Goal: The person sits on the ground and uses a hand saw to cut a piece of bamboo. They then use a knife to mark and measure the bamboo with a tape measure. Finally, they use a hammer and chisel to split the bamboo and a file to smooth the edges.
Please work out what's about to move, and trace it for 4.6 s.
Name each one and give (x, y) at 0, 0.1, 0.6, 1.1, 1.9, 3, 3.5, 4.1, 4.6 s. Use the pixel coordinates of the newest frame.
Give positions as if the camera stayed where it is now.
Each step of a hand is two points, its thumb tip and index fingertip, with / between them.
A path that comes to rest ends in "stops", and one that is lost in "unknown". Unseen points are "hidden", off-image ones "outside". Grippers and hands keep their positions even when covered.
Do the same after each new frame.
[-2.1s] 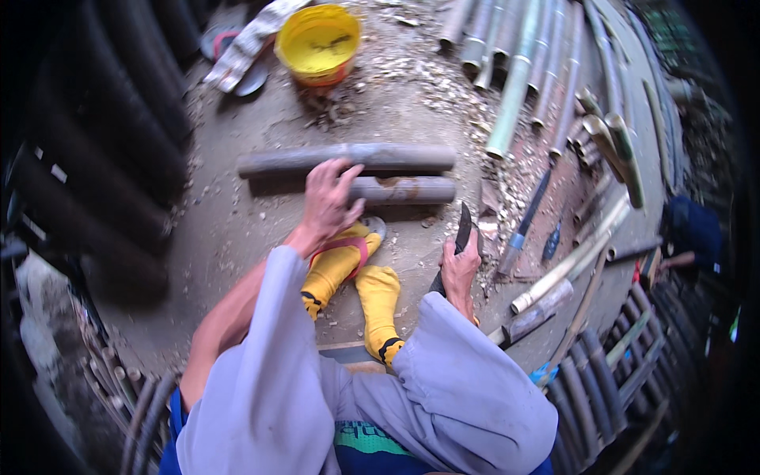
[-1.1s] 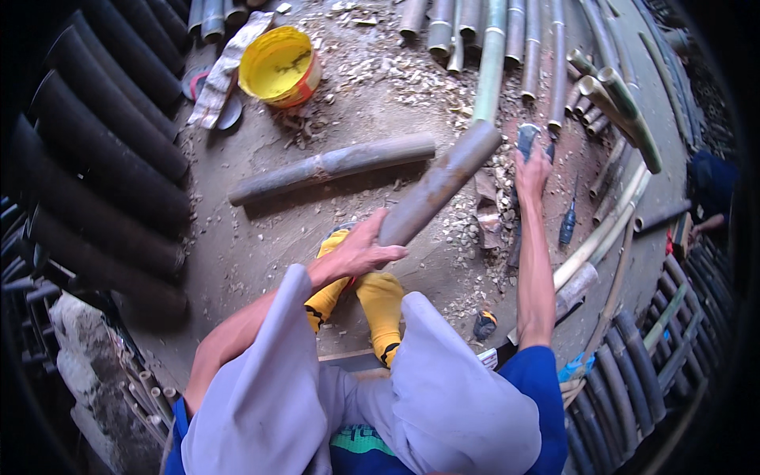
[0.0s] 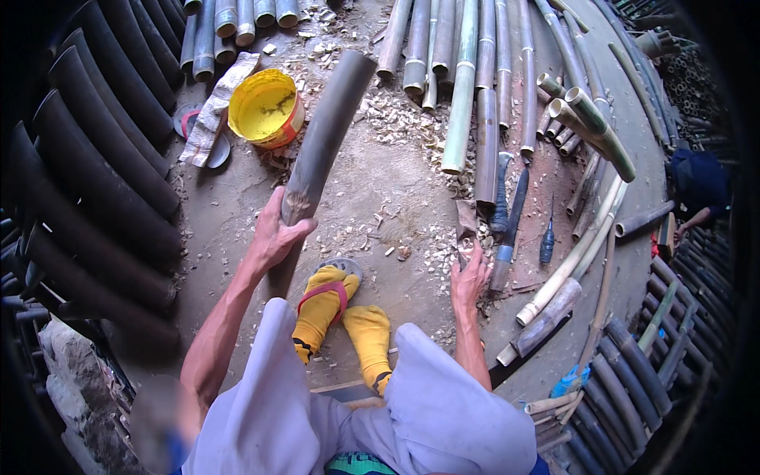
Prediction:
long grey bamboo tube: (311, 170) (308, 164) (388, 199) (395, 243) (386, 233) stops
small curved black knife: (501, 196) (501, 196) (501, 196) (501, 196) (501, 196) (501, 196) (501, 196) (501, 196) (500, 221)
notched wooden support block: (467, 226) (451, 231) (383, 193) (384, 197) (376, 203) stops
orange and black tape measure: (473, 350) (473, 350) (473, 350) (473, 350) hidden (394, 297) (393, 300) (402, 286) (399, 291)
left hand: (310, 221)/(299, 195) (310, 200)/(304, 180) (391, 244)/(380, 227) (348, 209)/(356, 184) (320, 222)/(324, 200) (403, 309)/(395, 272) (402, 281)/(398, 287) (394, 253)/(408, 266) (395, 253)/(407, 272)
right hand: (454, 264)/(474, 243) (443, 263)/(459, 238) (377, 284)/(404, 248) (387, 302)/(413, 284) (460, 344)/(483, 335) (407, 318)/(385, 273) (474, 206)/(476, 207) (496, 208)/(508, 188) (486, 231)/(501, 205)

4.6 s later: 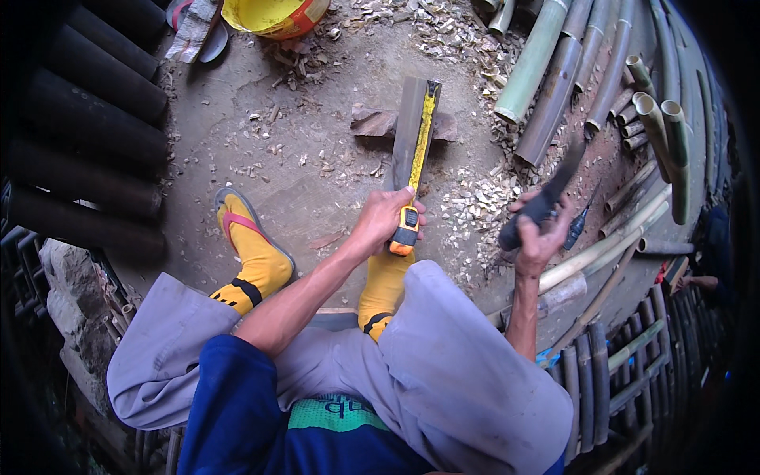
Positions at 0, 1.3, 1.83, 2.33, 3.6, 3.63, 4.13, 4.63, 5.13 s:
small curved black knife: (544, 199) (453, 200) (458, 211) (447, 200) (451, 198) (451, 198) (451, 197) (472, 199) (496, 224)
orange and black tape measure: (405, 230) (406, 232) (406, 233) (407, 233) (406, 232) (406, 232) (406, 232) (368, 263) (403, 232)
left hand: (411, 189)/(419, 211) (410, 192)/(421, 212) (409, 190)/(420, 212) (411, 189)/(419, 214) (413, 189)/(418, 215) (413, 189)/(418, 215) (413, 190)/(419, 215) (398, 228)/(386, 246) (408, 189)/(423, 211)
right hand: (525, 206)/(551, 181) (458, 219)/(450, 183) (460, 221)/(452, 189) (457, 217)/(445, 182) (460, 215)/(449, 180) (459, 215)/(449, 180) (460, 214)/(449, 180) (481, 208)/(480, 192) (494, 227)/(493, 217)

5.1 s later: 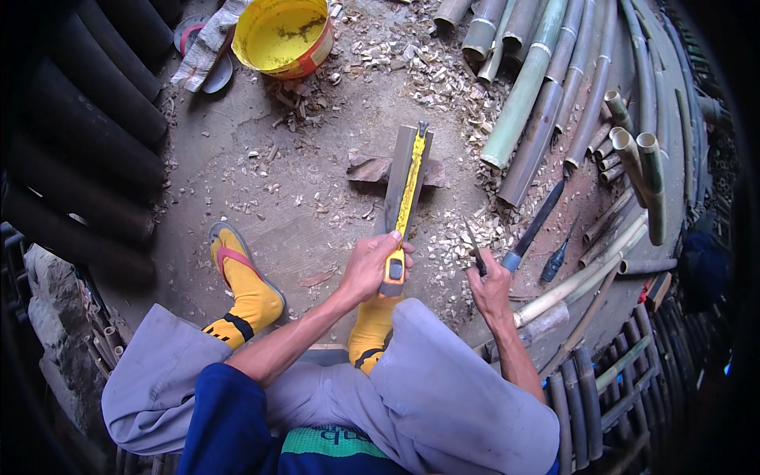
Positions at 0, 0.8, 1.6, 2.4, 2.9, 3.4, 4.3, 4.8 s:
small curved black knife: (480, 261) (433, 263) (430, 261) (535, 272) (548, 247) (558, 287) stops
orange and black tape measure: (393, 272) (394, 279) (393, 279) (333, 282) (291, 214) (287, 206) stops
long green bamboo pole: (527, 78) (527, 78) (527, 78) (527, 78) (527, 78) (527, 78) (172, 157) (230, 55)
left hand: (397, 232)/(410, 251) (400, 238)/(404, 262) (401, 238)/(406, 262) (349, 250)/(351, 254) (295, 191)/(294, 176) (349, 204)/(356, 183) (50, 308)/(45, 273) (310, 199)/(282, 136)
right hand: (477, 264)/(476, 255) (441, 277)/(433, 250) (437, 274)/(430, 245) (520, 272)/(529, 264) (531, 245)/(543, 244) (492, 139)/(523, 133) (445, 97)/(458, 53) (193, 410)/(179, 321)

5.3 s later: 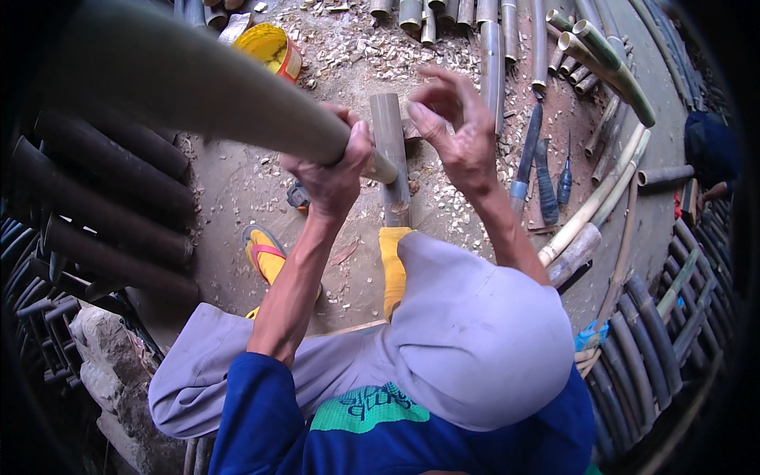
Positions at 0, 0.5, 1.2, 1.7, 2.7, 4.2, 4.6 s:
long green bamboo pole: (303, 125) (308, 190) (313, 175) (321, 155) (486, 73) (456, 53) (456, 53)
long machete with blue collar: (525, 162) (525, 162) (525, 162) (525, 162) (525, 162) (364, 103) (330, 151)
left hand: (362, 126)/(339, 105) (351, 181)/(318, 168) (356, 174)/(322, 155) (370, 191)/(335, 172) (381, 200)/(368, 190) (409, 165)/(390, 148) (289, 193)/(284, 173)
right hand: (412, 113)/(420, 70) (401, 186)/(404, 165) (443, 172)/(444, 155) (513, 198)/(532, 183) (468, 129)/(487, 125) (496, 226)/(527, 205) (551, 253)/(585, 255)

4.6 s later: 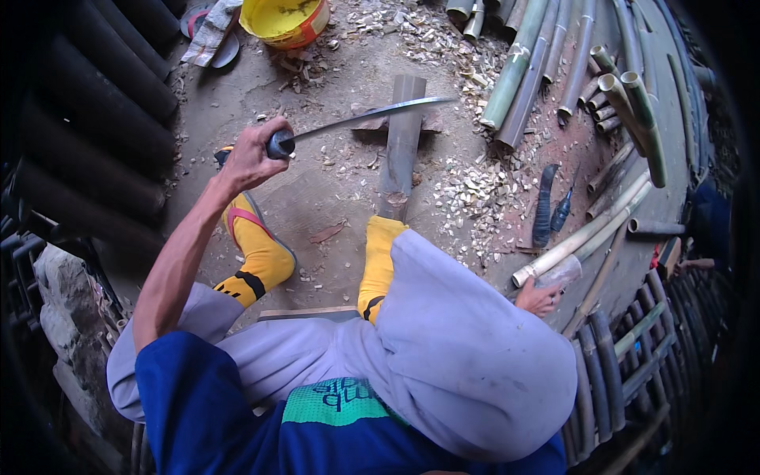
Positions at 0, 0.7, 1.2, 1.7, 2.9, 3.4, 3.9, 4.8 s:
long machete with blue collar: (347, 122) (342, 141) (345, 134) (343, 129) (345, 130) (342, 132) (344, 150) (344, 176)
thick wooden mallet: (552, 280) (530, 249) (458, 173) (453, 167) (536, 74) (437, 153) (473, 200) (449, 202)
left hand: (288, 157)/(286, 134) (288, 157)/(280, 143) (289, 146)/(284, 130) (288, 142)/(281, 127) (282, 139)/(284, 127) (280, 146)/(277, 137) (279, 149)/(279, 135) (280, 171)/(280, 164)
right hand: (530, 275)/(562, 285) (503, 270)/(534, 257) (440, 200)/(483, 166) (439, 197)/(486, 144) (489, 111)/(537, 71) (436, 192)/(458, 124) (448, 232)/(481, 205) (432, 237)/(466, 208)

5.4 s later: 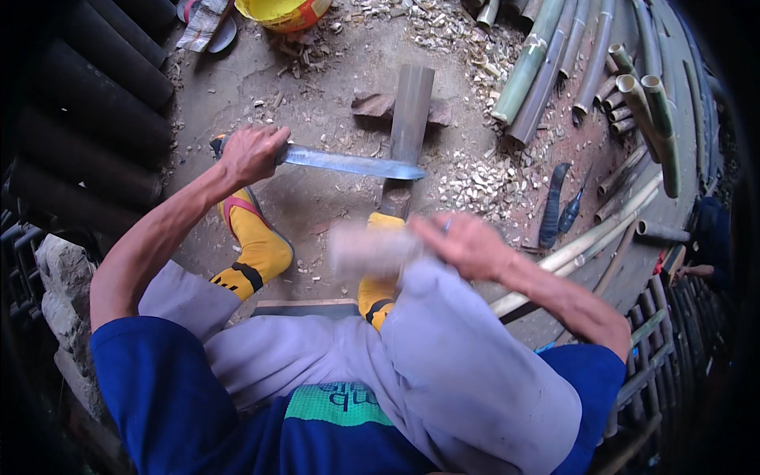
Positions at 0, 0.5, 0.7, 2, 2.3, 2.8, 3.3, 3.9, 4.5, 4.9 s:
long machete with blue collar: (340, 163) (342, 160) (341, 159) (337, 156) (337, 125) (337, 126) (340, 123) (334, 123) (349, 181) (267, 108)
thick wooden mallet: (394, 247) (417, 198) (388, 289) (478, 222) (469, 230) (508, 150) (543, 76) (427, 135) (480, 204) (476, 205)
left hand: (273, 152)/(275, 142) (272, 151)/(277, 141) (272, 149)/(278, 138) (263, 160)/(273, 137) (270, 136)/(270, 119) (267, 131)/(267, 119) (270, 125)/(274, 115) (273, 132)/(276, 121) (284, 169)/(289, 159) (274, 121)/(272, 109)
right hand: (432, 260)/(414, 222) (441, 217)/(441, 182) (422, 257)/(407, 244) (468, 244)/(501, 202) (462, 258)/(492, 207) (471, 203)/(553, 147) (455, 143)/(519, 68) (440, 169)/(443, 99) (466, 226)/(509, 181) (459, 232)/(504, 186)

